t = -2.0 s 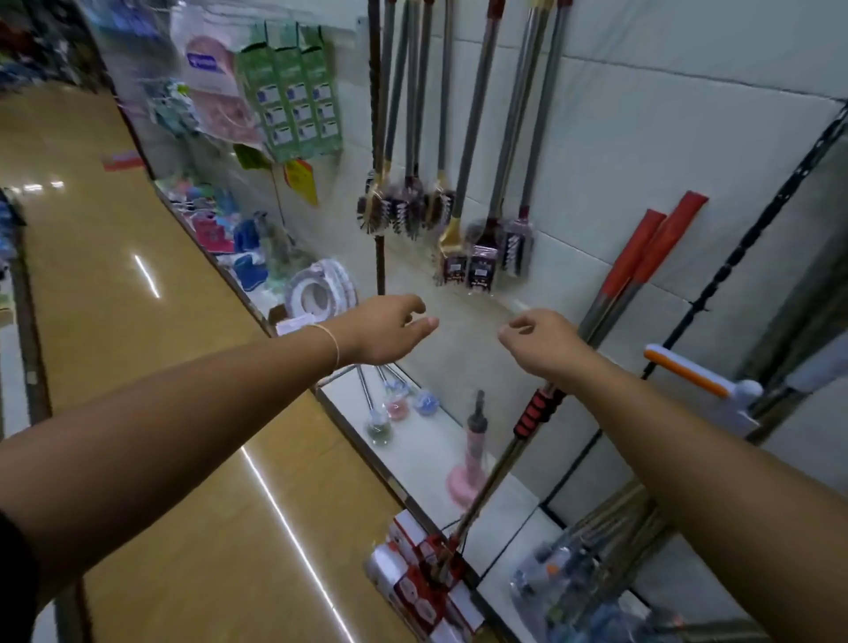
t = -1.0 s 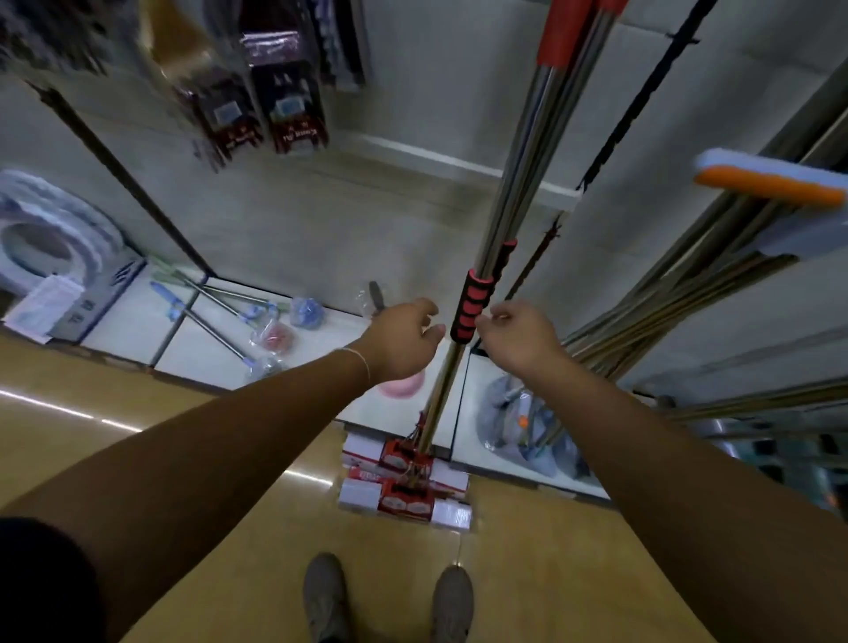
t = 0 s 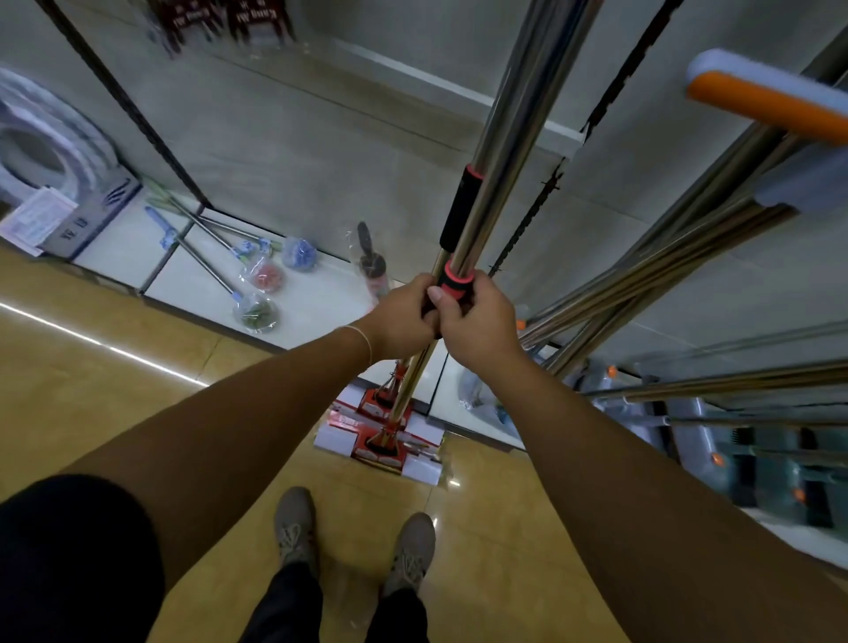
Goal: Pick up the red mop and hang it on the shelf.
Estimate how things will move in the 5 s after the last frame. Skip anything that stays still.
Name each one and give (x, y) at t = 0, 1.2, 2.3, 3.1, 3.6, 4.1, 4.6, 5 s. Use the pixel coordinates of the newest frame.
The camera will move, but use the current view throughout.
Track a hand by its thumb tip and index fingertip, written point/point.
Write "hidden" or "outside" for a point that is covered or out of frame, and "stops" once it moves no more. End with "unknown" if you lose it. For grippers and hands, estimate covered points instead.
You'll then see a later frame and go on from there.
red mop with steel pole: (449, 297) (407, 437) hidden hidden hidden hidden hidden hidden
left hand: (445, 308)/(447, 296) (395, 462)/(411, 439) unknown
right hand: (432, 288)/(445, 275) (388, 437)/(414, 408) unknown

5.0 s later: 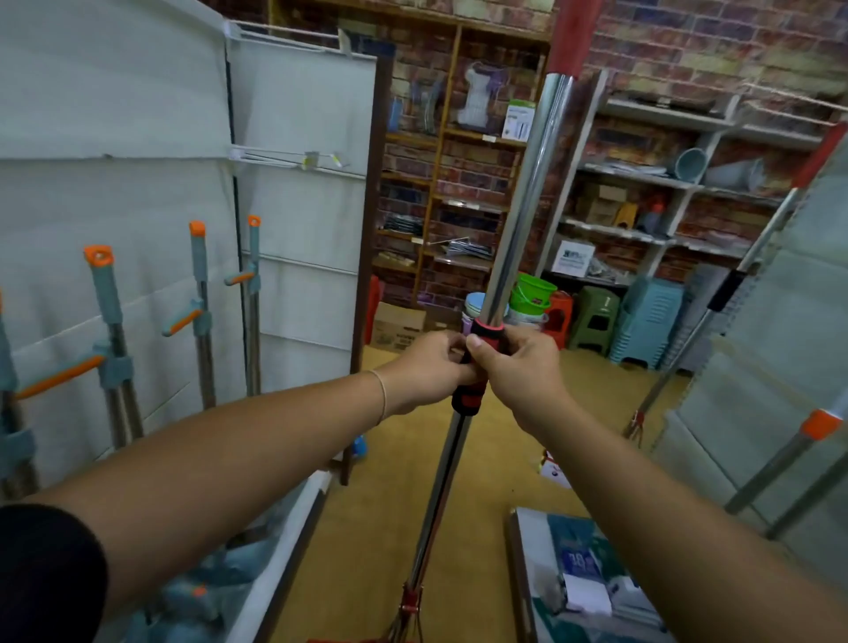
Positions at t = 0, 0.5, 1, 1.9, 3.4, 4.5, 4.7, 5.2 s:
red mop with steel pole: (477, 369) (499, 320) (509, 297) (511, 273) (583, 247) (623, 232) (625, 233) (631, 237)
left hand: (484, 369)/(487, 349) (510, 273)/(519, 264) (532, 233)/(537, 237) (549, 241)/(550, 242) (619, 225)/(626, 216) (675, 227)/(668, 220) (677, 229)/(669, 222) (685, 231)/(686, 225)
right hand: (471, 336)/(469, 334) (496, 292)/(498, 292) (504, 283)/(506, 283) (551, 207)/(557, 210) (622, 188)/(621, 198) (688, 189)/(681, 195) (691, 191)/(683, 198) (699, 193)/(689, 198)

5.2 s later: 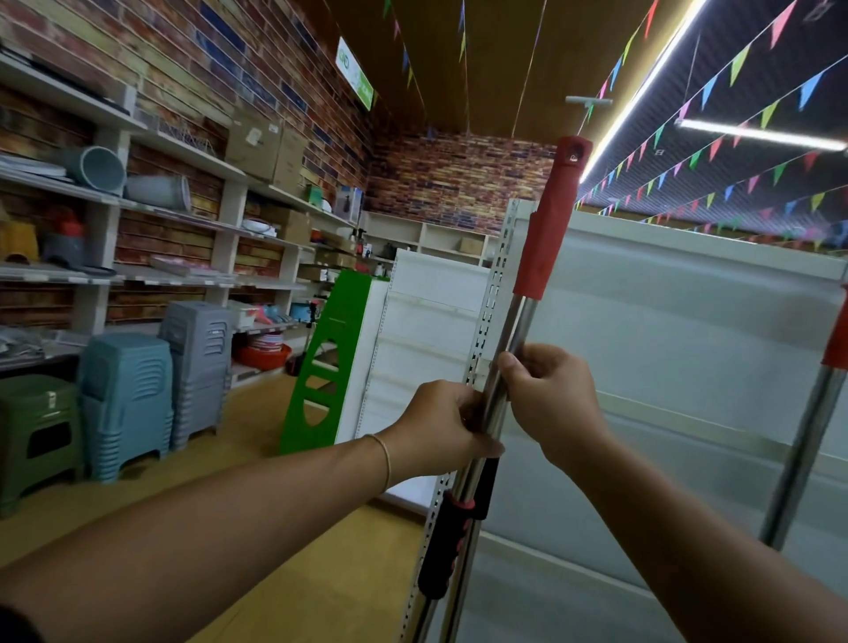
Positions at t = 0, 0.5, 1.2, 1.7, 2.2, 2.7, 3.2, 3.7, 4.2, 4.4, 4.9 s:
red mop with steel pole: (445, 546) (440, 538) (467, 487) (473, 481) (460, 478) (448, 478) (461, 490) (501, 510) hidden hidden hidden
left hand: (503, 447)/(495, 429) (496, 445)/(486, 429) (502, 413)/(497, 407) (510, 411)/(504, 402) (505, 409)/(496, 405) (496, 407)/(483, 409) (480, 453)/(477, 455) (664, 523)/(622, 502) outside outside unknown
right hand: (503, 352)/(494, 369) (496, 355)/(487, 370) (502, 347)/(494, 358) (505, 348)/(497, 354) (502, 349)/(494, 357) (495, 355)/(488, 364) (545, 458)/(550, 461) (801, 566)/(786, 580) outside unknown

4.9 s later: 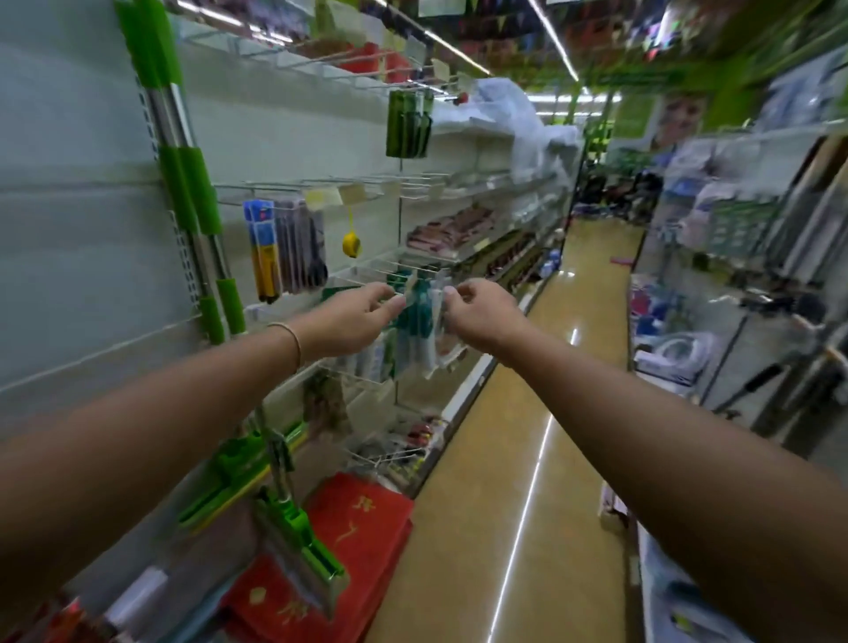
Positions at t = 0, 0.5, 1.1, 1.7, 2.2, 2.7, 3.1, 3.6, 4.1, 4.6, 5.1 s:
left hand: (406, 297)/(400, 298) (449, 259)/(443, 255) (529, 274)/(526, 266) (583, 250)/(579, 246) (588, 239)/(587, 235) (591, 222)/(593, 222) (595, 228)/(597, 227) (632, 229)/(633, 231) (700, 236)/(703, 238) (746, 258)/(749, 264) (758, 288)/(767, 295)
right hand: (442, 285)/(449, 298) (478, 257)/(482, 267) (559, 267)/(565, 272) (613, 243)/(612, 256) (615, 233)/(616, 241) (621, 221)/(622, 233) (623, 227)/(626, 236) (653, 228)/(655, 237) (728, 235)/(729, 244) (773, 264)/(775, 274) (771, 300)/(760, 307)

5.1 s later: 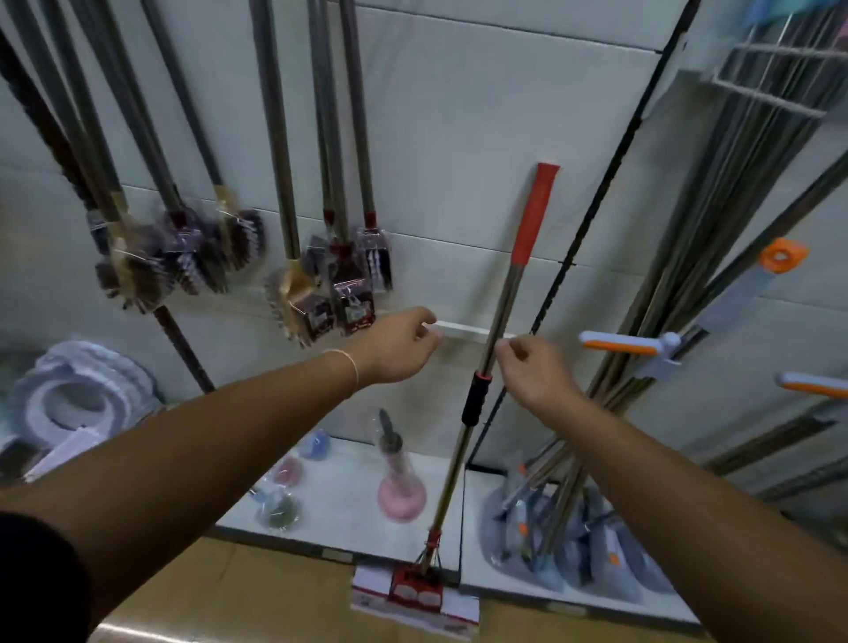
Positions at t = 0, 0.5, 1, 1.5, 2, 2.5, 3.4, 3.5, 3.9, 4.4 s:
red mop with steel pole: (476, 399) (476, 399) (477, 396) (477, 403) (474, 419) (469, 483) (506, 528) (524, 530) (682, 589) outside
left hand: (443, 330)/(434, 321) (471, 365)/(465, 356) (478, 413)/(468, 401) (477, 417)/(485, 412) (473, 435)/(480, 430) (466, 499)/(470, 490) (509, 556)/(533, 549) (527, 566)/(554, 559) (721, 636)/(765, 628) outside
right hand: (500, 338)/(500, 362) (500, 382)/(501, 393) (469, 381)/(474, 375) (464, 394)/(472, 385) (462, 414)/(468, 405) (457, 478)/(462, 465) (486, 514)/(500, 512) (503, 513)/(519, 525) (672, 539)/(714, 592) outside

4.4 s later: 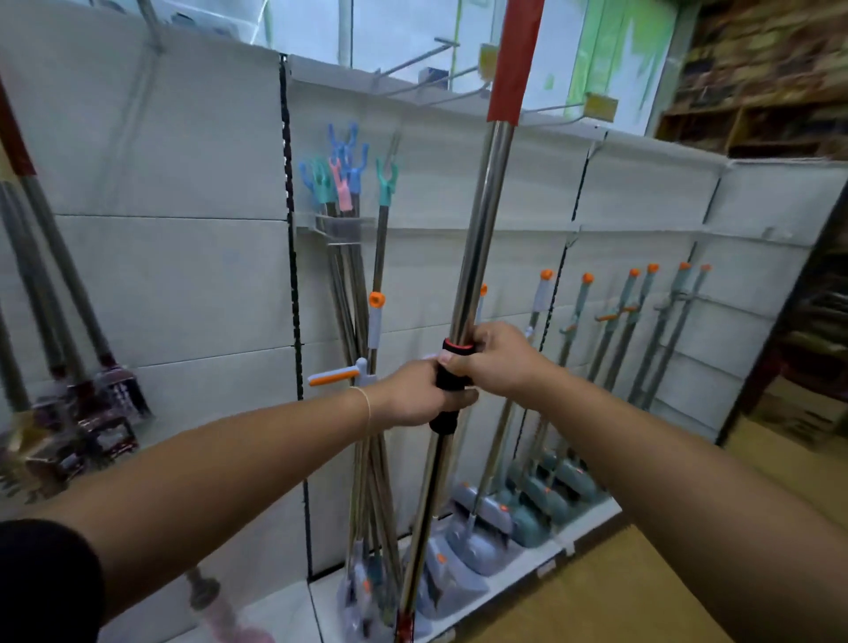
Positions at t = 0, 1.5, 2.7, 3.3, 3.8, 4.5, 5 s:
red mop with steel pole: (450, 387) (733, 365) (807, 355) outside outside outside outside
left hand: (476, 392)/(469, 392) (755, 380)/(752, 367) (846, 304)/(840, 304) outside outside outside outside
right hand: (436, 356)/(449, 361) (727, 339)/(733, 337) (804, 337)/(806, 332) outside outside outside outside

